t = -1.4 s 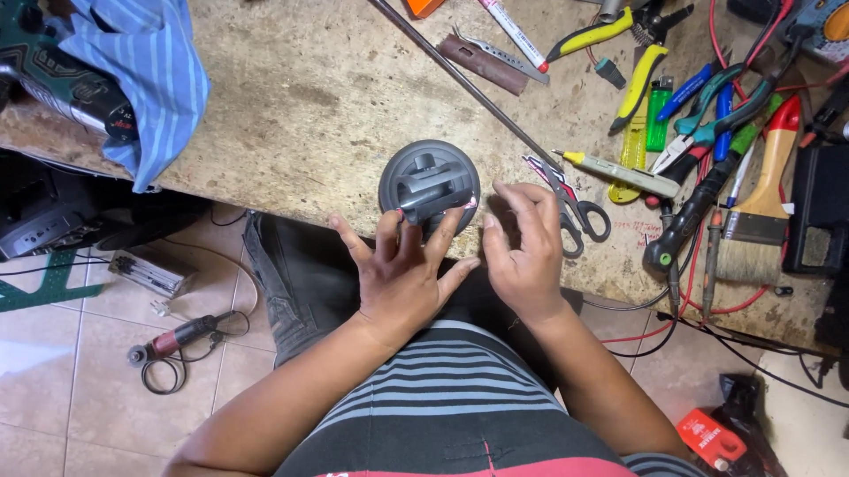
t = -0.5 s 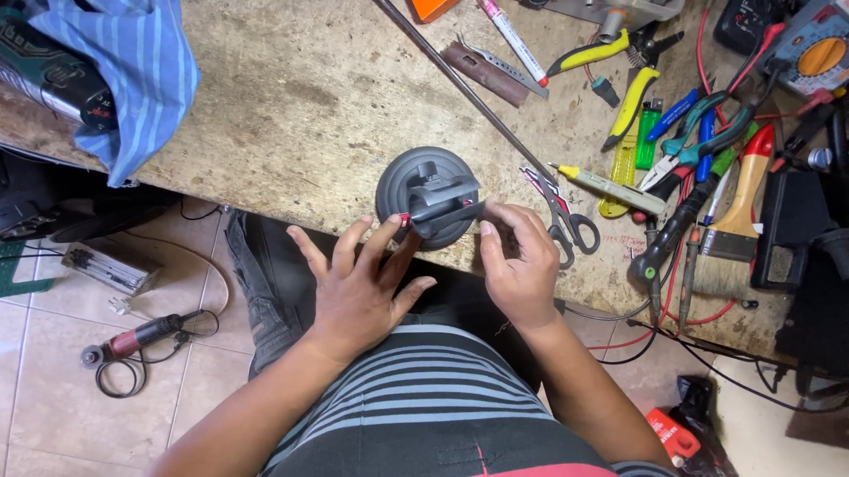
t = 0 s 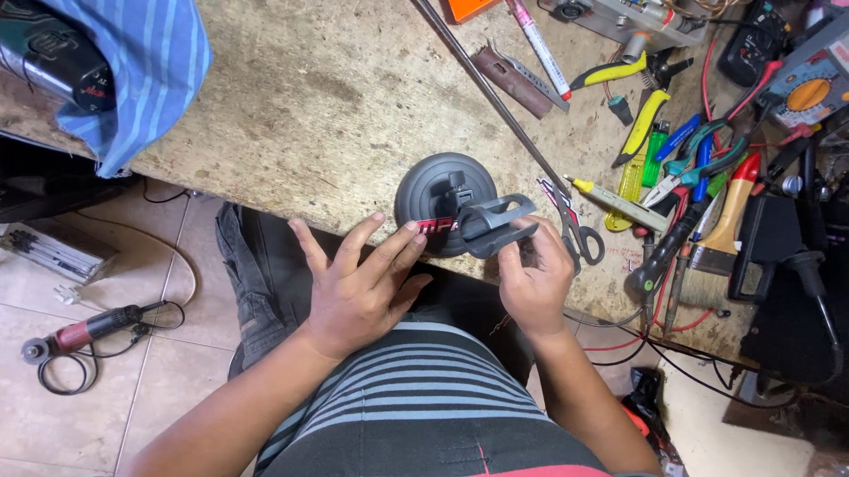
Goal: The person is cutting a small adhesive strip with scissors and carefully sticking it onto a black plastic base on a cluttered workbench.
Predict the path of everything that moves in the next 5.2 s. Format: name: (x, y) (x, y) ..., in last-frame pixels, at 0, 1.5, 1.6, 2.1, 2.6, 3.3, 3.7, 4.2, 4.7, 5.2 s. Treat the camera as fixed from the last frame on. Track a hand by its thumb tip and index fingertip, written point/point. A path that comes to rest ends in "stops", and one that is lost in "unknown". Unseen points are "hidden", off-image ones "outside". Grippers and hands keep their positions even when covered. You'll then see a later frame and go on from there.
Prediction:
red and white lettered sticker strip: (442, 225) (441, 228) (441, 228) (443, 229) (485, 301) (522, 289) (544, 293) (552, 290) (554, 285) (562, 296)
black-handled scissors: (572, 227) (572, 227) (572, 227) (572, 227) (572, 227) (572, 227) (573, 240) (573, 269) (566, 276) (558, 303)
left hand: (427, 277)/(430, 236) (418, 271)/(415, 251) (418, 271)/(414, 250) (419, 271)/(415, 250) (491, 309)/(495, 273) (531, 277)/(520, 263) (557, 273)/(543, 262) (565, 269)/(549, 258) (558, 260)/(547, 255) (571, 271)/(563, 270)
right hand: (509, 233)/(509, 221) (498, 216)/(509, 194) (500, 216)/(511, 196) (485, 218)/(514, 183) (511, 294)/(525, 235) (644, 273)/(655, 261) (573, 273)/(589, 251) (587, 302)/(597, 282) (587, 309)/(591, 289) (557, 327)/(543, 301)

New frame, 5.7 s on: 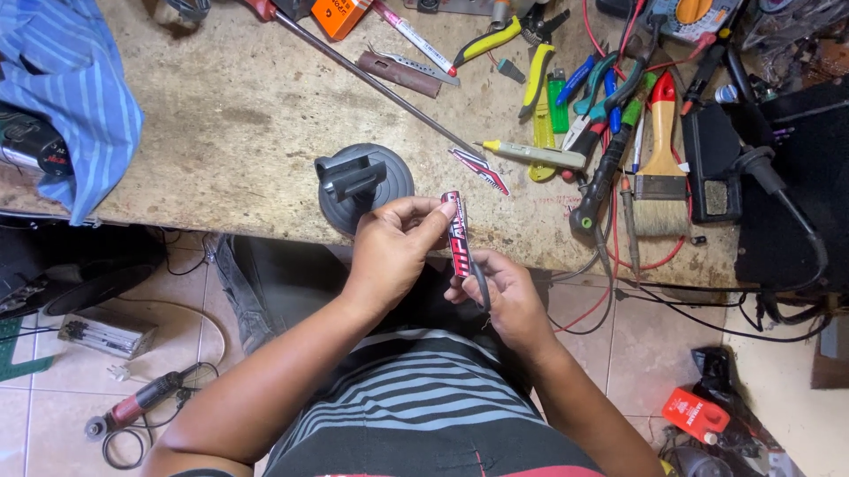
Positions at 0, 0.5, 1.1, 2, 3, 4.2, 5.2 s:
red and white lettered sticker strip: (456, 235) (455, 237) (457, 244) (454, 242) (454, 244) (477, 227) (461, 212)
black-handled scissors: (472, 264) (473, 268) (472, 268) (469, 268) (470, 267) (564, 200) (565, 221)
left hand: (448, 207)/(447, 209) (447, 214)/(449, 213) (447, 220)/(450, 217) (444, 219)/(446, 217) (446, 222)/(446, 219) (468, 259)/(431, 198) (474, 222)/(464, 218)
right hand: (463, 276)/(457, 263) (463, 280)/(456, 264) (459, 281)/(458, 266) (454, 281)/(458, 270) (455, 279)/(459, 270) (510, 216)/(551, 183) (515, 238)/(548, 211)

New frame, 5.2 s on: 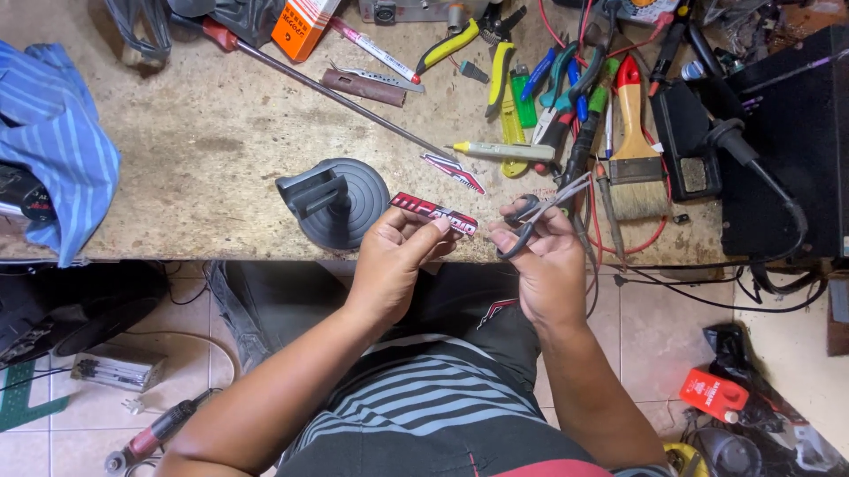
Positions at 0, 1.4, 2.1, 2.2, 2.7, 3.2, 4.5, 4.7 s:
red and white lettered sticker strip: (434, 213) (433, 184) (418, 166) (421, 164) (434, 179) (425, 176) (419, 184) (420, 185)
black-handled scissors: (540, 211) (464, 263) (473, 270) (473, 268) (470, 255) (465, 250) (461, 240) (461, 240)
left hand: (448, 221)/(439, 218) (433, 208)/(422, 199) (420, 187)/(403, 180) (423, 189)/(408, 177) (436, 204)/(422, 193) (435, 199)/(414, 195) stops
right hand: (492, 233)/(522, 203) (460, 284)/(453, 273) (482, 283)/(463, 287) (473, 285)/(467, 287) (468, 277)/(462, 271) (460, 268)/(452, 264) (459, 258)/(448, 261) (456, 260)/(447, 261)

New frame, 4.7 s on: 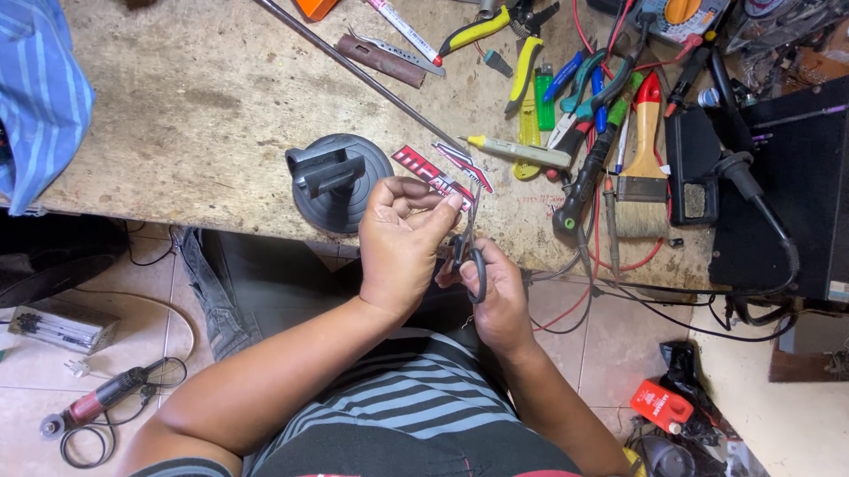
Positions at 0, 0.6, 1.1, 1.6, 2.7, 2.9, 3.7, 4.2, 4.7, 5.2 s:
red and white lettered sticker strip: (432, 178) (432, 182) (430, 180) (437, 178) (450, 187) (449, 190) (450, 194) (453, 197) (450, 196) (446, 208)
black-handled scissors: (468, 241) (468, 242) (470, 245) (471, 249) (474, 263) (473, 264) (475, 266) (475, 266) (474, 265) (494, 297)
left hand: (452, 198)/(423, 191) (452, 199)/(421, 189) (450, 203)/(421, 191) (454, 205)/(423, 185) (448, 214)/(427, 184) (447, 217)/(427, 185) (445, 224)/(436, 192) (445, 229)/(438, 195) (447, 213)/(447, 200) (431, 214)/(438, 213)
right hand: (461, 261)/(449, 261) (460, 263)/(449, 261) (463, 264)/(453, 261) (466, 269)/(458, 259) (467, 288)/(465, 278) (464, 289)/(464, 280) (465, 293)/(470, 281) (466, 291)/(469, 280) (462, 290)/(467, 280) (486, 320)/(490, 305)

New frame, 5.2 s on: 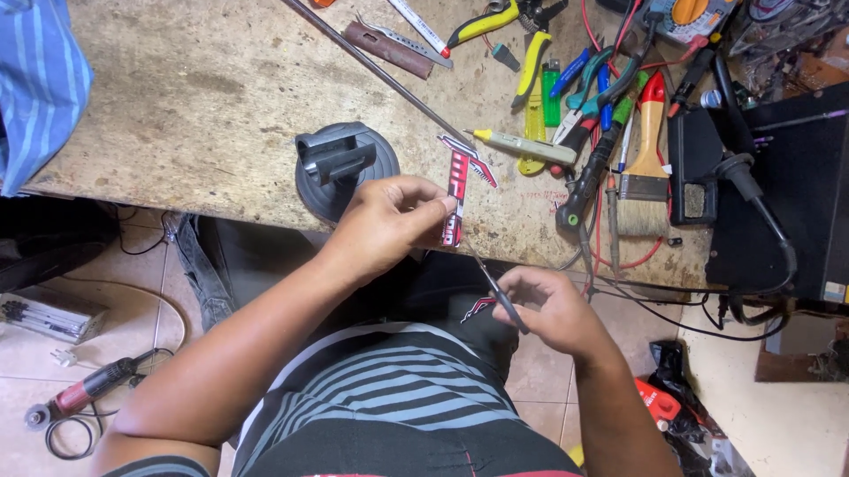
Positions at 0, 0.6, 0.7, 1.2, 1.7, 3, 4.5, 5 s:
red and white lettered sticker strip: (455, 199) (466, 220) (467, 221) (460, 222) (460, 222) (422, 226) (357, 189) (357, 188)
black-handled scissors: (497, 290) (502, 289) (502, 288) (496, 286) (495, 284) (503, 198) stops
left hand: (440, 204)/(447, 203) (456, 227)/(460, 221) (455, 229)/(460, 223) (454, 228)/(459, 227) (448, 230)/(454, 227) (431, 235)/(427, 229) (334, 228)/(324, 214) (332, 223)/(330, 207)
right hand: (490, 313)/(494, 298) (498, 318)/(505, 308) (498, 317)/(504, 308) (494, 316)/(501, 310) (495, 316)/(501, 308) (517, 222)/(522, 210) (391, 179)/(390, 165) (397, 176)/(391, 159)

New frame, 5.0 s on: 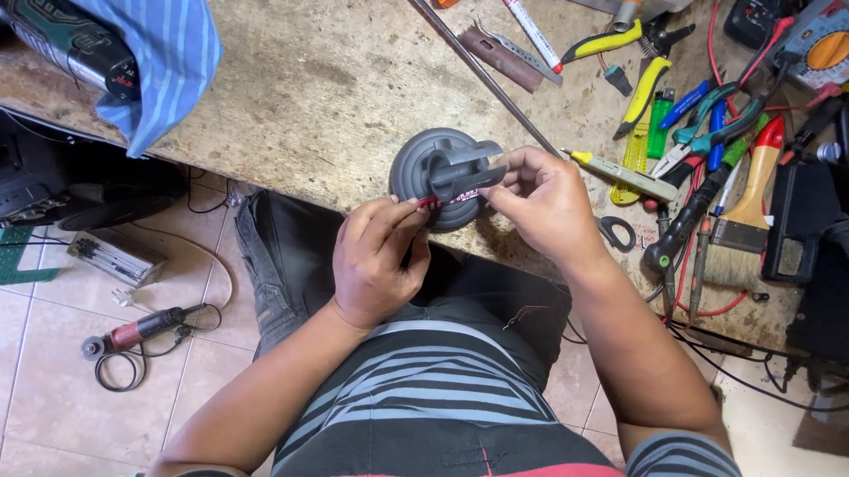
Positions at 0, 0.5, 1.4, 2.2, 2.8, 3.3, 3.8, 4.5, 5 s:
red and white lettered sticker strip: (451, 199) (446, 201) hidden (423, 197) (423, 200) (421, 201) (419, 202) (422, 200) (461, 194)
left hand: (422, 230)/(425, 215) (326, 207)/(293, 173) (447, 243)/(439, 206) (419, 236)/(423, 216) (414, 238)/(422, 219) (410, 235)/(429, 217) (399, 239)/(418, 217) (436, 246)/(431, 206) (428, 251)/(430, 203)
right hand: (490, 191)/(487, 173) (486, 190)/(485, 171) (493, 216)/(496, 197) (427, 246)/(440, 207) (421, 252)/(429, 205) (429, 245)/(435, 210) (419, 246)/(431, 206) (414, 257)/(426, 216) (412, 262)/(423, 214)

